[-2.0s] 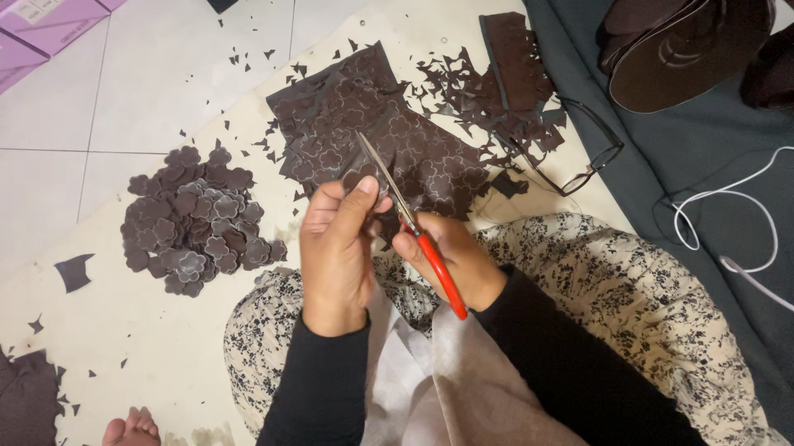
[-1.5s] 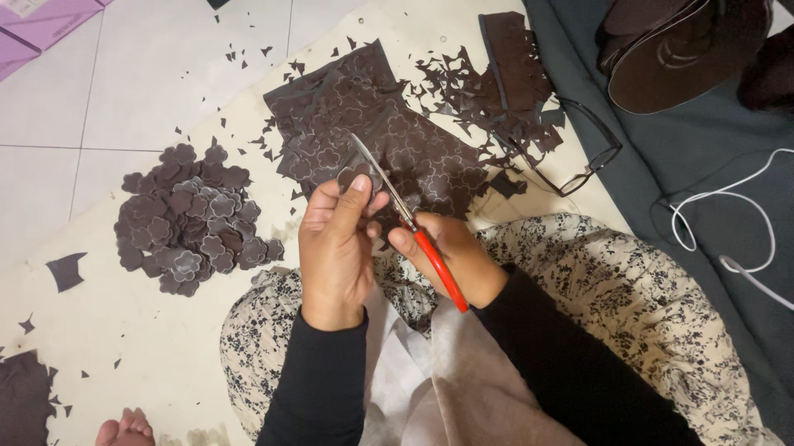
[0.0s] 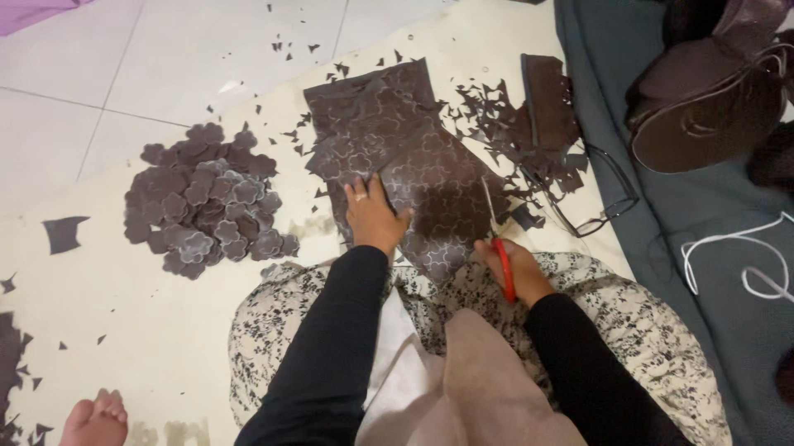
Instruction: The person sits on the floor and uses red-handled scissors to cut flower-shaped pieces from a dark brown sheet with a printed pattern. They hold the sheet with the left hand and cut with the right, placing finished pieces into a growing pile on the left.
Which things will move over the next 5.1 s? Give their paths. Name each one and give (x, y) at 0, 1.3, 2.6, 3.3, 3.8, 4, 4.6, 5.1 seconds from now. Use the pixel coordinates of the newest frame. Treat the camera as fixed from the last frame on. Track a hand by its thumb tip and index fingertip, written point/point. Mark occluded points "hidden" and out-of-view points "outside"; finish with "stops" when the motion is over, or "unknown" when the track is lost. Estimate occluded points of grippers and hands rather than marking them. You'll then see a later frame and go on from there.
red-handled scissors: (498, 238) (500, 234) (500, 224) (451, 258) (458, 258) (459, 258) stops
brown strip with three flower outlines: hidden (431, 190) (364, 193) (351, 172) (354, 172) (358, 170) (360, 160) (369, 164)
left hand: (419, 203)/(373, 159) (429, 192)/(425, 186) (417, 225)/(405, 209) (412, 199)/(401, 187) (419, 195)/(408, 185) (422, 195)/(411, 184) (420, 195)/(406, 181) (426, 205)/(414, 187)
right hand: (460, 232)/(473, 250) (466, 222)/(475, 244) (445, 253)/(463, 252) (423, 293)/(430, 279) (441, 276)/(441, 275) (446, 275)/(442, 279) (452, 282)/(451, 286) (449, 290)/(455, 282)

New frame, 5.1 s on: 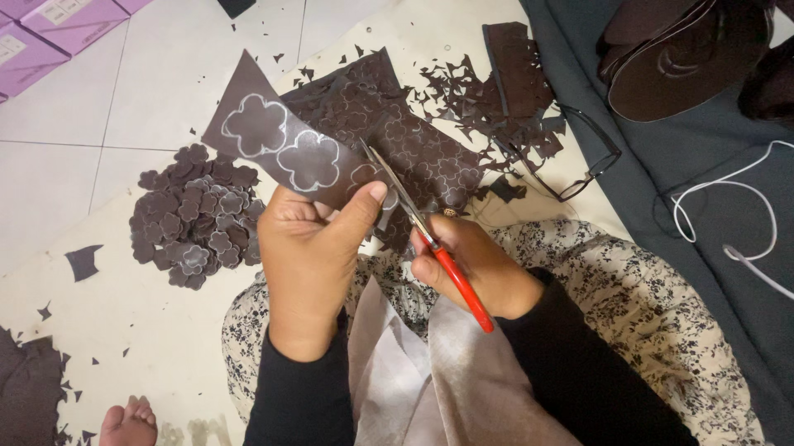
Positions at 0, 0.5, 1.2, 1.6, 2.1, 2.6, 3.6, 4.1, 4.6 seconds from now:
red-handled scissors: (429, 238) (435, 226) (432, 228) (430, 221) (423, 234) (422, 239) (423, 247) (424, 246) (429, 242)
brown strip with three flower outlines: (308, 157) (318, 168) (313, 164) (299, 140) (338, 130) (355, 145) (361, 152) (362, 148) (356, 142)
left hand: (372, 189)/(357, 174) (384, 181)/(364, 166) (372, 179)/(357, 167) (354, 178)/(349, 165) (373, 189)/(366, 160) (364, 191)/(347, 143) (358, 202)/(332, 154) (360, 202)/(337, 165) (372, 200)/(362, 201)
right hand: (410, 269)/(428, 261) (420, 248)/(424, 253) (412, 245)/(427, 257) (414, 244)/(426, 250) (404, 265)/(412, 265) (408, 266)/(422, 269) (408, 271)/(426, 270) (411, 262)/(425, 270) (409, 259)/(423, 265)

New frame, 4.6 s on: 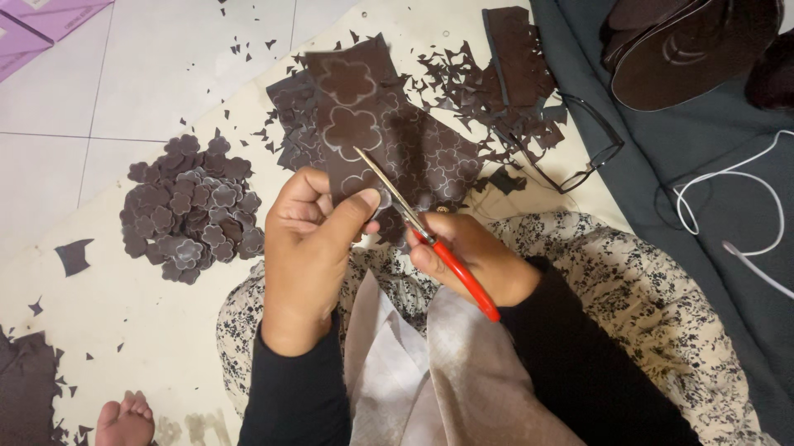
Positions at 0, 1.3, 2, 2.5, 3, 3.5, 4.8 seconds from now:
brown strip with three flower outlines: (351, 133) (345, 133) (350, 131) (368, 137) (394, 136) (398, 134) (393, 163)
left hand: (369, 193)/(358, 194) (377, 182)/(384, 169) (363, 184)/(375, 179) (360, 187)/(366, 181) (384, 186)/(390, 177) (360, 177)/(371, 165) (365, 177)/(372, 179)
right hand: (407, 254)/(421, 259) (408, 242)/(412, 245) (411, 251)/(428, 261) (410, 250)/(437, 263) (415, 246)/(423, 246) (407, 246)/(418, 250) (412, 258)/(431, 259)

